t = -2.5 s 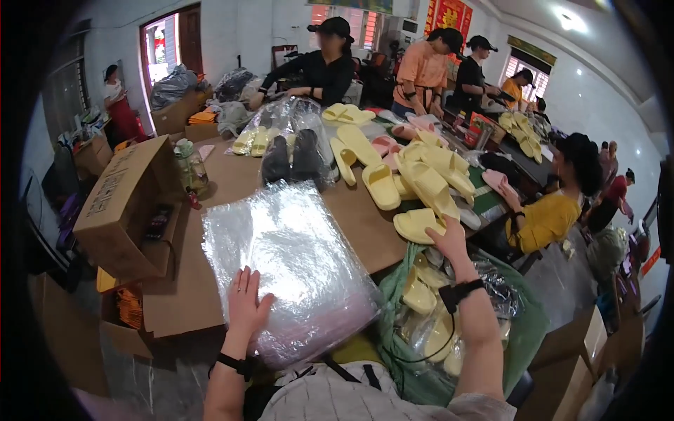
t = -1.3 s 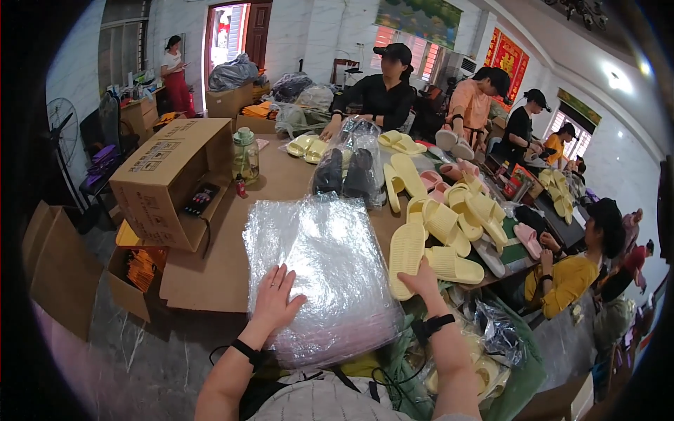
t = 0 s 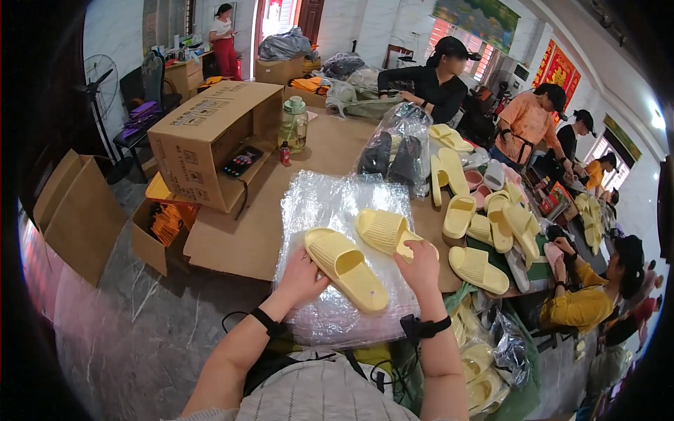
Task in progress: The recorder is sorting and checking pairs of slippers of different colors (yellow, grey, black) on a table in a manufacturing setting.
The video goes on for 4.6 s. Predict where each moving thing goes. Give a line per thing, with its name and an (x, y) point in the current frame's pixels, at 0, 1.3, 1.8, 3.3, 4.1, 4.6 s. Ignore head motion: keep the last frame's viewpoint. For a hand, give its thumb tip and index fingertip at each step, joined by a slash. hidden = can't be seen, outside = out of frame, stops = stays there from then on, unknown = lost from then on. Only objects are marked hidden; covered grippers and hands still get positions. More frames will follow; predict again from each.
yellow slipper: (345, 269) (345, 270) (347, 254) (333, 260) (366, 232) (376, 250)
yellow slipper: (393, 236) (377, 233) (324, 274) (306, 288) (346, 251) (350, 253)
left hand: (330, 275)/(327, 254) (330, 273)/(327, 254) (326, 274)/(326, 252) (289, 261)/(304, 260) (334, 276)/(322, 247) (329, 275)/(323, 248)
right hand: (397, 256)/(406, 245) (371, 249)/(379, 245) (303, 307)/(309, 292) (321, 292)/(322, 274) (362, 256)/(365, 232) (377, 251)/(390, 234)

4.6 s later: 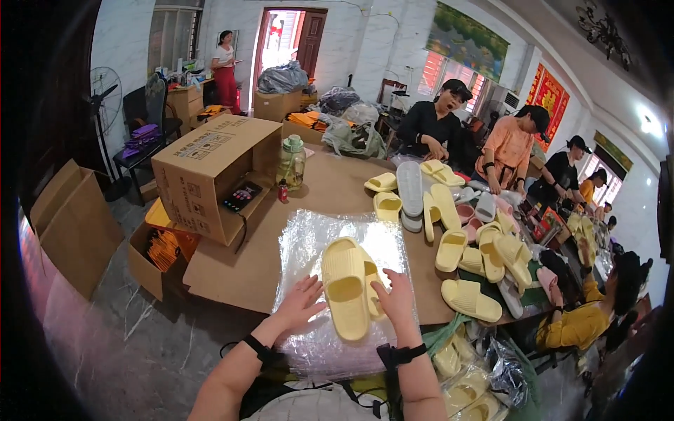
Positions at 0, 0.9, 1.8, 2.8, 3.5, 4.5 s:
yellow slipper: (371, 284) (368, 272) (376, 264) (372, 281) (426, 302) (435, 319)
yellow slipper: (345, 287) (330, 272) (330, 279) (335, 288) (386, 300) (406, 341)
left hand: (325, 308)/(320, 283) (339, 311)/(306, 267) (345, 316)/(345, 291) (314, 310)/(315, 289) (305, 309)/(299, 282) (348, 331)/(354, 309)
right hand: (372, 285)/(384, 269) (378, 286)/(386, 282) (383, 288)/(385, 284) (342, 282)/(352, 281) (403, 300)/(409, 301) (419, 338)/(425, 330)

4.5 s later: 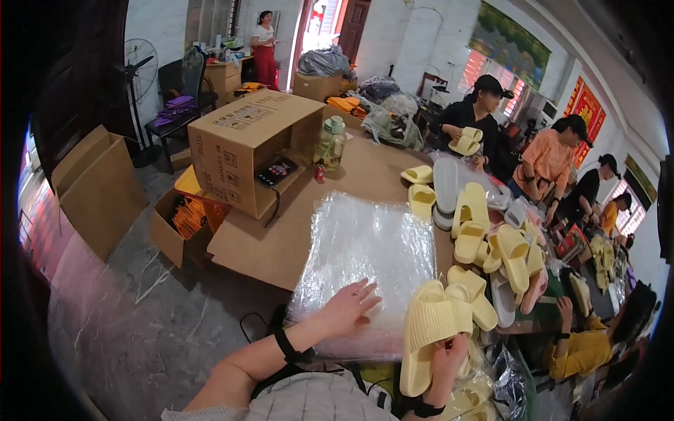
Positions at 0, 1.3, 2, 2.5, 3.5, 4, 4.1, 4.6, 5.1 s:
yellow slipper: (456, 319) (424, 344) (422, 294) (424, 278) (412, 266) (454, 309) (475, 327) (498, 399) (502, 394)
yellow slipper: (423, 337) (383, 369) (373, 290) (378, 270) (373, 271) (415, 317) (437, 335) (476, 389) (478, 387)
clear plastic bag: (366, 272) (383, 271) (399, 285) (392, 277) (381, 274) (426, 316) (449, 335) (483, 396) (487, 393)
left hand: (368, 318)/(377, 297) (357, 279)/(366, 273) (384, 329)/(400, 319) (356, 303)/(369, 282) (348, 291)/(355, 266) (343, 290)/(346, 267) stops
right hand: (437, 336)/(444, 328) (392, 359)/(393, 349) (383, 291)/(387, 286) (375, 280)/(395, 267) (383, 265)/(392, 267) (426, 314)/(429, 314) (449, 335)/(452, 333) (490, 386)/(490, 386) (484, 384)/(488, 391)

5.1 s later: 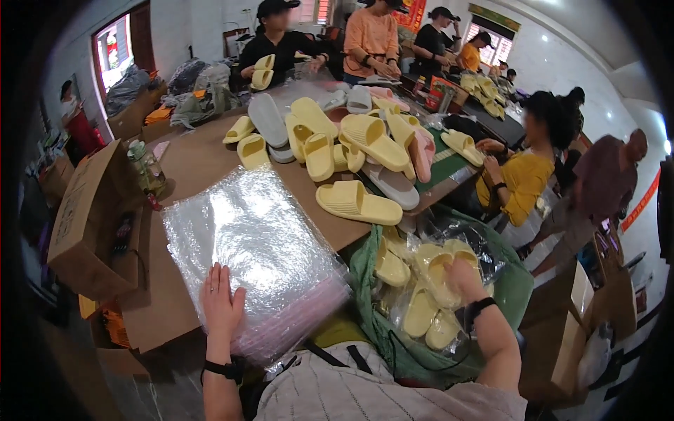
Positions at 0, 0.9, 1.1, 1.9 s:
yellow slipper: (359, 203) (327, 202) (322, 196) (239, 282)
right hand: (441, 266)/(451, 268) (311, 203)/(315, 198) (310, 201)/(313, 194) (225, 283)/(223, 274)

